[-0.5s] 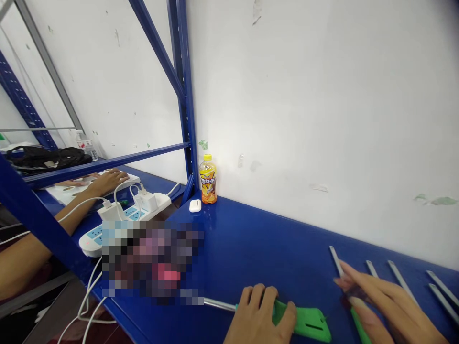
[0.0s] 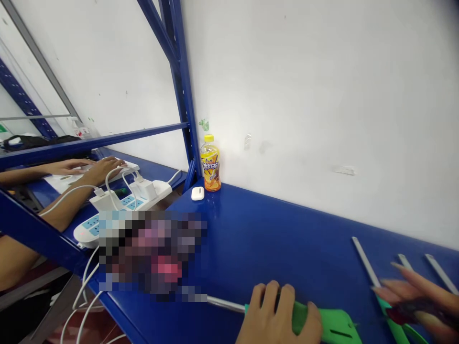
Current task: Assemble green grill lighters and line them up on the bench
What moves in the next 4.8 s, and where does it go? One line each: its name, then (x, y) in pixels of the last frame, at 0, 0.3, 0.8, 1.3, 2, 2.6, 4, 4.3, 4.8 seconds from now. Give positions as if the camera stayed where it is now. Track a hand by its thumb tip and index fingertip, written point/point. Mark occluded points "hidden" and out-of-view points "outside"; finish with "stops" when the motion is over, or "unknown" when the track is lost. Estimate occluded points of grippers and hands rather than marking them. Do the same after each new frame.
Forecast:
green grill lighter: (301, 320) (303, 318) (297, 311) (299, 313) (298, 313) (297, 312) outside stops
small purple-handled screwdriver: hidden hidden (411, 301) (407, 310) (415, 317) (442, 320) hidden hidden hidden
left hand: (296, 310)/(309, 301) (301, 333)/(313, 302) (290, 329)/(314, 301) (292, 323)/(315, 301) (305, 328)/(319, 304) (307, 329)/(320, 306) outside outside outside

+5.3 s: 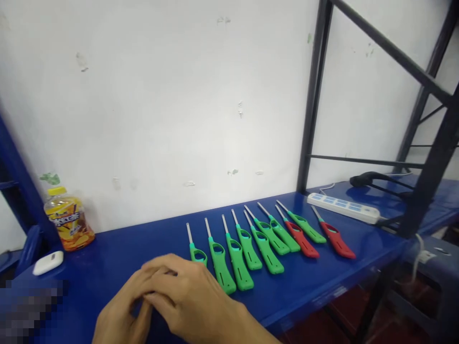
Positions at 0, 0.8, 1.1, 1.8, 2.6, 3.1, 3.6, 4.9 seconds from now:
small purple-handled screwdriver: hidden (164, 291) (165, 296) (167, 292) (168, 293) (174, 288) (173, 307) (165, 305)
red grill lighter: (300, 239) (293, 235) (302, 221) (336, 239) (311, 235) (316, 241) (316, 241) hidden
red grill lighter: (335, 239) (335, 239) (335, 239) (335, 239) (312, 229) (318, 234) (318, 234) hidden
left hand: (147, 290)/(157, 269) (167, 296)/(180, 283) (167, 296)/(182, 283) (169, 294)/(183, 280) (170, 295)/(183, 279) (162, 298)/(177, 281) (158, 304)/(170, 306) (159, 298)/(157, 316)
right hand: (146, 304)/(127, 306) (292, 236)/(292, 230) (301, 220)/(302, 218) (342, 225)/(347, 227) (317, 221)/(317, 226) (347, 220)/(337, 225) unknown

